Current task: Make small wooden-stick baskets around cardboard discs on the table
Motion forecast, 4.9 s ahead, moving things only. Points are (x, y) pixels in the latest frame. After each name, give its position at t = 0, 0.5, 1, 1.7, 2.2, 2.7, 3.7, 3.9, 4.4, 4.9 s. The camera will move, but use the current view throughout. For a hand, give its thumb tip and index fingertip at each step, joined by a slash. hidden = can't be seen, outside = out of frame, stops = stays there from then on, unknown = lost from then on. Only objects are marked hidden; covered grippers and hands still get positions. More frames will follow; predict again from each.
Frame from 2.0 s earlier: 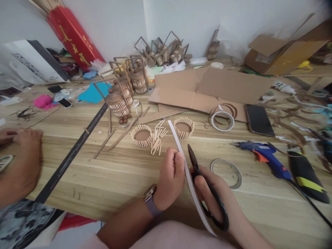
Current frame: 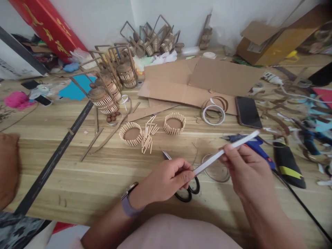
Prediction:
cardboard strip with double-sided tape: (210, 161) (243, 164) (235, 162) (207, 177) (216, 186) (224, 187) (219, 193) (221, 193) (222, 190) (222, 190)
left hand: (193, 172)/(191, 179) (181, 164)/(183, 166) (188, 171)/(184, 181) (187, 170)/(183, 179) (187, 174)/(185, 182) (183, 171)/(184, 177) (180, 165)/(182, 168) (182, 167)/(183, 170) stops
right hand: (224, 146)/(223, 155) (258, 157)/(267, 171) (251, 159)/(250, 181) (201, 158)/(199, 159) (227, 143)/(223, 142) (188, 169)/(188, 178) (186, 166)/(184, 167) (187, 166)/(185, 167) stops

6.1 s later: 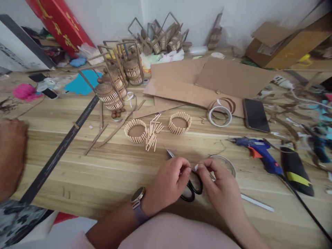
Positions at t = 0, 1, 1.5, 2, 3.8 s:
cardboard strip with double-sided tape: (236, 193) (232, 157) (205, 159) (202, 156) (206, 169)
white tape backing strip: (198, 167) (281, 162) hidden hidden hidden
small wooden-stick basket: (179, 123) (179, 123) (179, 123) (179, 123) (182, 150)
left hand: (188, 169)/(189, 171) (177, 153)/(175, 157) (178, 150)/(176, 152) (177, 149)/(175, 151) (181, 159)/(169, 138)
right hand: (200, 163)/(199, 171) (303, 175)/(291, 174) unknown

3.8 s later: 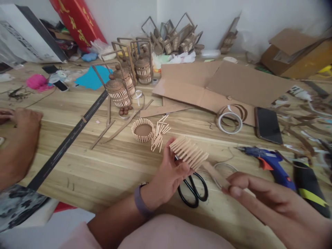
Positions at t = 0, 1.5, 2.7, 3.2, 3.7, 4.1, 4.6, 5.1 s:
cardboard strip with double-sided tape: (216, 176) (196, 178) (195, 178) (201, 184) (208, 188) (200, 184) (191, 180) (182, 175)
small wooden-stick basket: (189, 154) (193, 160) (192, 160) (194, 162) (195, 164) (199, 167) stops
left hand: (192, 164)/(178, 141) (186, 158)/(180, 141) (185, 160)/(180, 141) (187, 172)/(179, 143) (188, 180)/(179, 144) (182, 170)/(182, 144) (181, 166)/(185, 150) (208, 199)/(182, 144)
right hand: (229, 187)/(234, 196) (202, 180)/(203, 190) (203, 173)/(203, 183) (208, 176)/(204, 173) (207, 181)/(204, 165) (204, 181)/(204, 176) (205, 180)/(205, 175) (202, 181)/(204, 178)

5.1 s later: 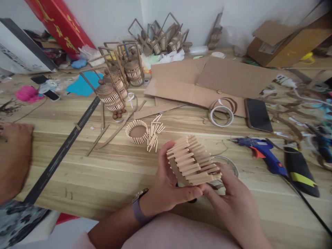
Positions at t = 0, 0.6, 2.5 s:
cardboard strip with double-sided tape: (176, 172) (181, 172) (182, 167)
small wooden-stick basket: (193, 162) (183, 152) (187, 153)
left hand: (200, 192)/(174, 141) (179, 168)/(168, 134) unknown
right hand: (195, 176)/(198, 173) (204, 174)/(204, 178) (197, 171)/(198, 167)

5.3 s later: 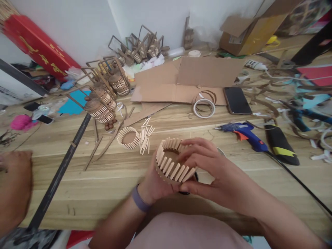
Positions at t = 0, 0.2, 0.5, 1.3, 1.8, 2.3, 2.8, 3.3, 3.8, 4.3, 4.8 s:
cardboard strip with double-sided tape: (166, 178) (173, 167) (173, 162) hidden hidden hidden hidden hidden hidden hidden hidden
small wooden-stick basket: (176, 160) (180, 153) (182, 149) (180, 128) (187, 124) stops
printed cardboard strip: hidden hidden hidden hidden hidden (276, 111) (187, 158) (193, 155) (197, 158) (191, 155) (186, 156)
right hand: (180, 180)/(182, 177) (183, 166)/(190, 169) (184, 162)/(184, 156) (180, 141)/(176, 138) (207, 128)/(203, 122) (261, 122)/(254, 124) (192, 164)/(187, 164) (198, 157)/(192, 155) (205, 154)/(198, 151) (219, 146)/(211, 143) (218, 151)/(209, 145)

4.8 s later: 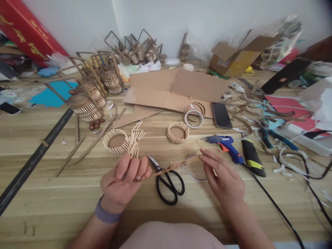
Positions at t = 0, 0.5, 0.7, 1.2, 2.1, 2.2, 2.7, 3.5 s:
printed cardboard strip: (176, 166) (173, 178) (181, 181) outside hidden hidden hidden hidden
dark-striped cardboard strip: hidden hidden hidden hidden hidden (281, 155) (286, 149) (190, 188)
left hand: (127, 171)/(120, 178) (170, 178)/(166, 187) (177, 190)/(176, 200) (179, 198)/(182, 204) (175, 190)/(178, 196) (174, 190)/(177, 195) (177, 186)/(179, 192) (179, 182)/(179, 178)
right hand: (204, 162)/(197, 156) (182, 181)/(174, 174) (182, 186)/(172, 189) outside (268, 209)/(275, 222) (271, 160)/(267, 163) (307, 138)/(284, 141) (184, 194)/(192, 203)

